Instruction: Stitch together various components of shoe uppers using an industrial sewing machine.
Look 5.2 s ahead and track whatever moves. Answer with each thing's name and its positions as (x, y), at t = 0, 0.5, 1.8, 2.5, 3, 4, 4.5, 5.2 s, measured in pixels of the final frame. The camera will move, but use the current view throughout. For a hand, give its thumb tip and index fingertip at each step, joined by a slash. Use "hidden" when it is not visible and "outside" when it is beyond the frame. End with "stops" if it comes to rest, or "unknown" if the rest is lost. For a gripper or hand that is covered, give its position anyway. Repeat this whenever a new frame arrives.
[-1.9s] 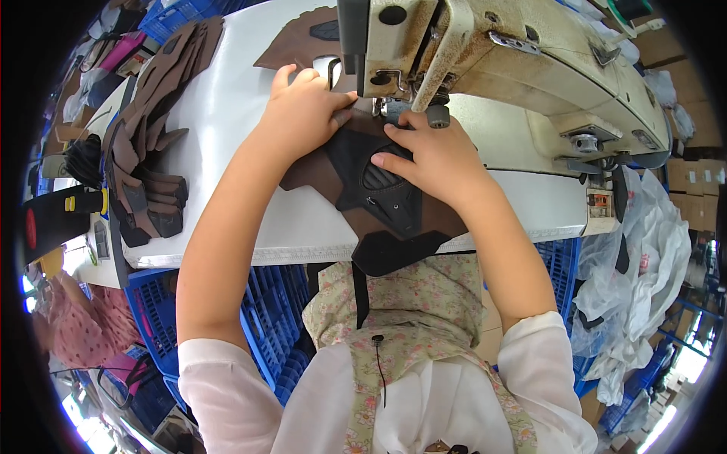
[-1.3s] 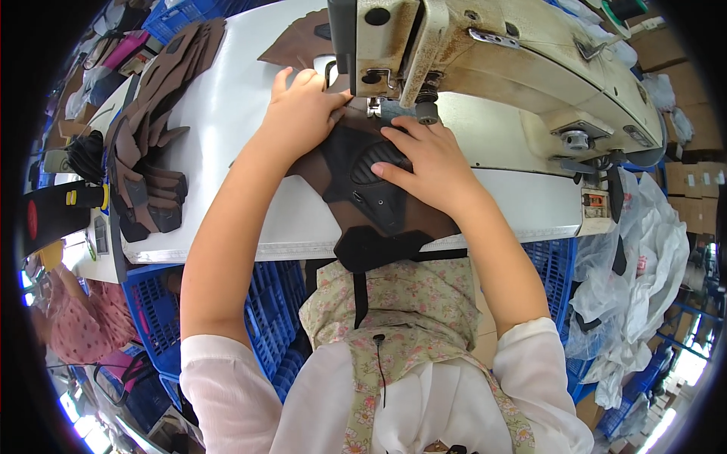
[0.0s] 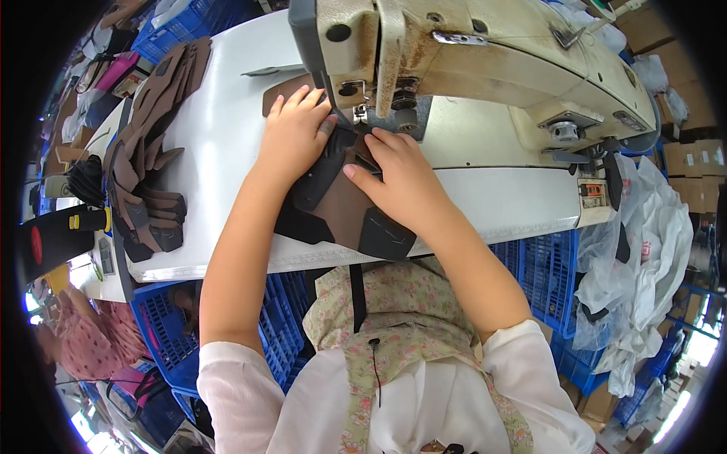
brown and black shoe upper: (337, 138) (324, 124) (325, 122) (318, 115) (313, 109) (312, 108) (311, 102) (326, 90)
left hand: (330, 121)/(326, 106) (375, 181)/(388, 152) (369, 186)/(378, 165) (361, 172)/(375, 149) (357, 162)/(372, 142) (357, 162)/(373, 141) (344, 167)/(367, 147) (320, 147)/(350, 141)
right hand: (351, 171)/(374, 139) (394, 142)/(371, 127) (401, 148)/(377, 129) (402, 137)/(369, 118) (397, 128)/(372, 113) (402, 124)/(369, 113) (445, 75)/(450, 63) (479, 131)/(473, 107)

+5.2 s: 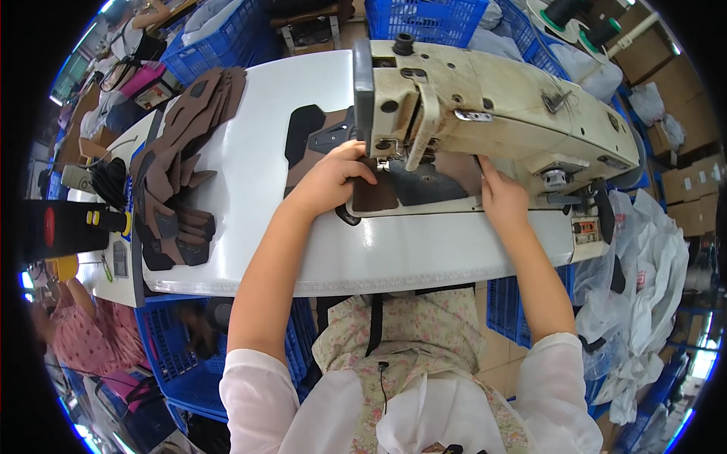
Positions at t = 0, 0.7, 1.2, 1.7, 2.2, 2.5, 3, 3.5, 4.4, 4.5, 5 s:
brown and black shoe upper: (354, 136) (354, 154) (349, 161) (348, 161) (347, 159) (347, 157) (353, 155) (349, 151) (344, 157) stops
left hand: (346, 187)/(373, 184) (364, 201)/(383, 179) (360, 203)/(380, 183) stops
right hand: (485, 178)/(480, 157) (416, 199)/(394, 180) (417, 193)/(389, 178) (418, 197)/(392, 178) (475, 193)/(483, 175) (492, 156)/(499, 151) (488, 196)/(482, 165) (410, 209)/(394, 186) (412, 207)/(393, 190) (412, 207)/(396, 192) (408, 208)/(398, 195)

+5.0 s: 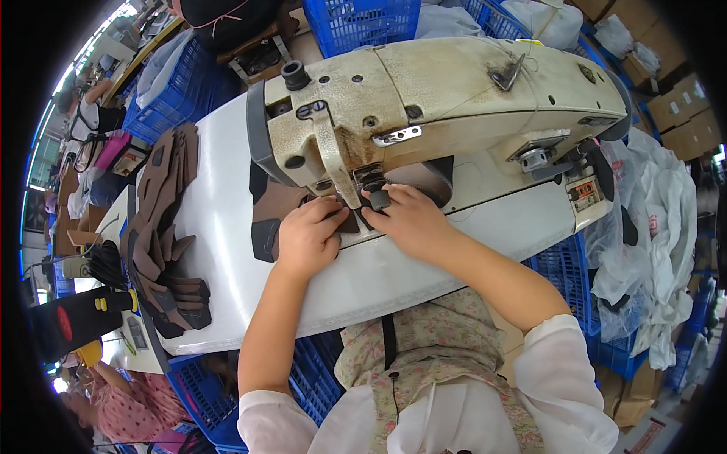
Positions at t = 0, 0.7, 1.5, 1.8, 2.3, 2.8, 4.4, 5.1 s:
brown and black shoe upper: (304, 191) (302, 188) (299, 183) (299, 183) (295, 178) (292, 174) (287, 164) (280, 159)
left hand: (330, 232)/(345, 213) (320, 224)/(337, 207) (316, 213)/(327, 201) (317, 215)/(333, 201) (316, 208)/(330, 195) (316, 211)/(333, 196) (321, 208)/(336, 190) (326, 192)/(331, 189)
right hand: (385, 225)/(371, 213) (390, 231)/(375, 219) (388, 228)/(375, 218) (383, 222)/(372, 212) (376, 213)/(371, 202) (373, 211)/(367, 199) (369, 203)/(368, 199) (371, 199)/(365, 191)

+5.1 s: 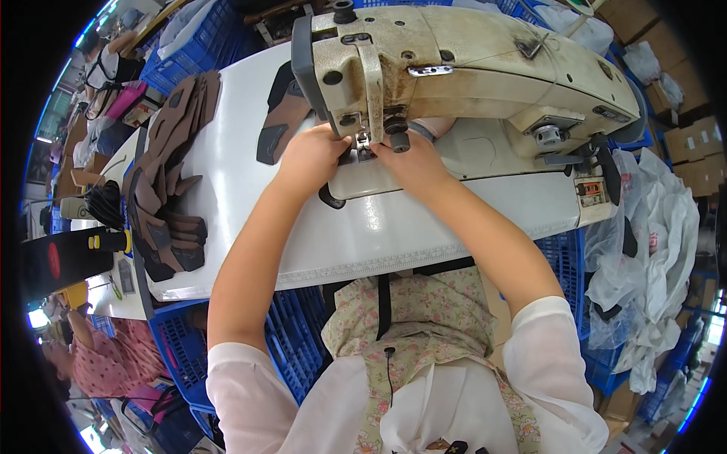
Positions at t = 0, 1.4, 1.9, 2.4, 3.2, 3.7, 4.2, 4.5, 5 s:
brown and black shoe upper: (301, 108) (298, 111) (297, 108) (297, 107) (293, 128) (286, 128) (390, 129) (393, 129) (292, 117)
left hand: (341, 146)/(346, 144) (338, 151)/(347, 144) (340, 148)/(347, 144) (337, 149)/(349, 141) (322, 153)/(345, 140) (332, 150)/(348, 138) (312, 144)/(333, 133) (322, 142)/(337, 133) (336, 163)/(333, 146)
right hand: (385, 158)/(380, 149) (386, 159)/(379, 151) (387, 158)/(381, 152) (379, 153)/(377, 147) (635, 99)/(637, 100) (629, 129)/(623, 136) (586, 195)/(585, 187) (584, 200)/(584, 191) (606, 191)/(603, 191)

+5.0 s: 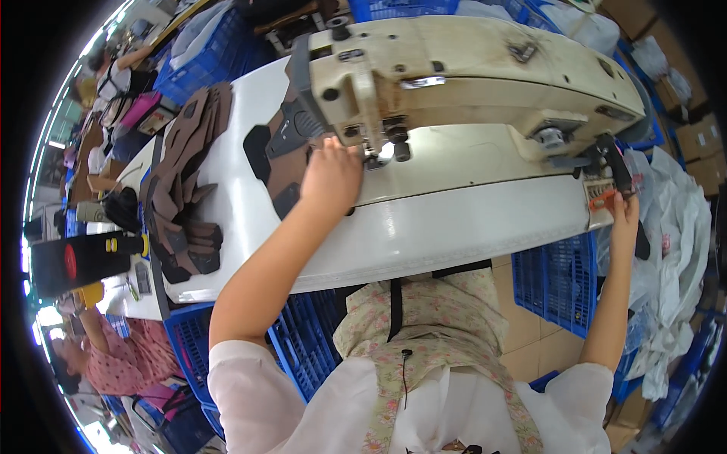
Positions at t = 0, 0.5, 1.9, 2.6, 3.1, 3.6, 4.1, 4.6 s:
brown and black shoe upper: (304, 125) (308, 133) (272, 151) (270, 151) (268, 150) (268, 149) (223, 151) (219, 238)
orange thread snips: (608, 196) (474, 239) (391, 204) (334, 176) (329, 172) (332, 174) (341, 249) (376, 305)
left hand: (349, 169)/(346, 153) (348, 181)/(346, 152) (307, 206)/(304, 171) unknown
right hand: (617, 194)/(614, 194) (468, 224)/(465, 218) (394, 217)/(382, 183) (345, 187)/(338, 161) (344, 182)/(335, 158) (349, 184)/(338, 164) (351, 262)/(332, 223) (358, 306)/(343, 291)

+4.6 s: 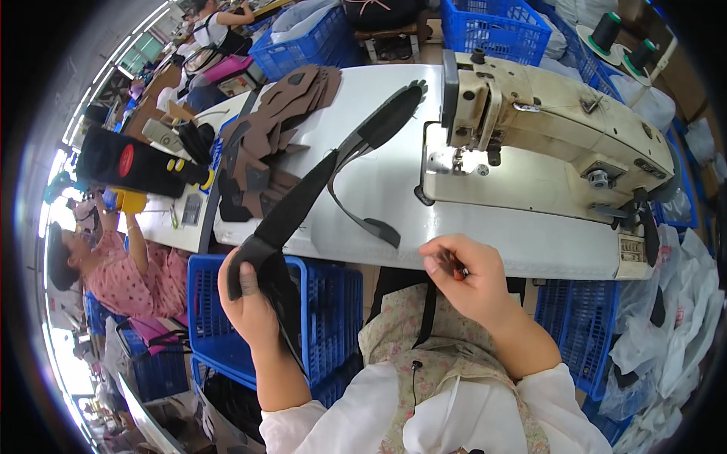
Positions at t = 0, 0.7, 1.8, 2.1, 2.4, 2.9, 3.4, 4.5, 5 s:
brown and black shoe upper: (318, 182) (325, 251) (353, 265) (354, 265) (353, 263) (354, 246) (361, 236) (359, 232) (365, 231)
orange thread snips: (452, 266) (408, 233) (412, 255) (420, 243) (407, 230) (403, 228) (406, 241) (415, 238) (422, 244)
left hand: (243, 263)/(242, 247) (295, 318)/(292, 307) (358, 338)/(355, 330) (360, 337)/(358, 329) (368, 341)/(364, 327) (390, 263)/(379, 251) (382, 254)/(376, 256) (383, 247)/(381, 248) (392, 245)/(394, 242)
right hand: (429, 271)/(424, 251) (384, 239)/(386, 228) (392, 270)/(401, 267) (395, 259)/(402, 265) (388, 242)/(395, 252) (388, 240)/(394, 247) (396, 253)/(394, 252) (400, 243)/(404, 244) (407, 256)/(405, 260)

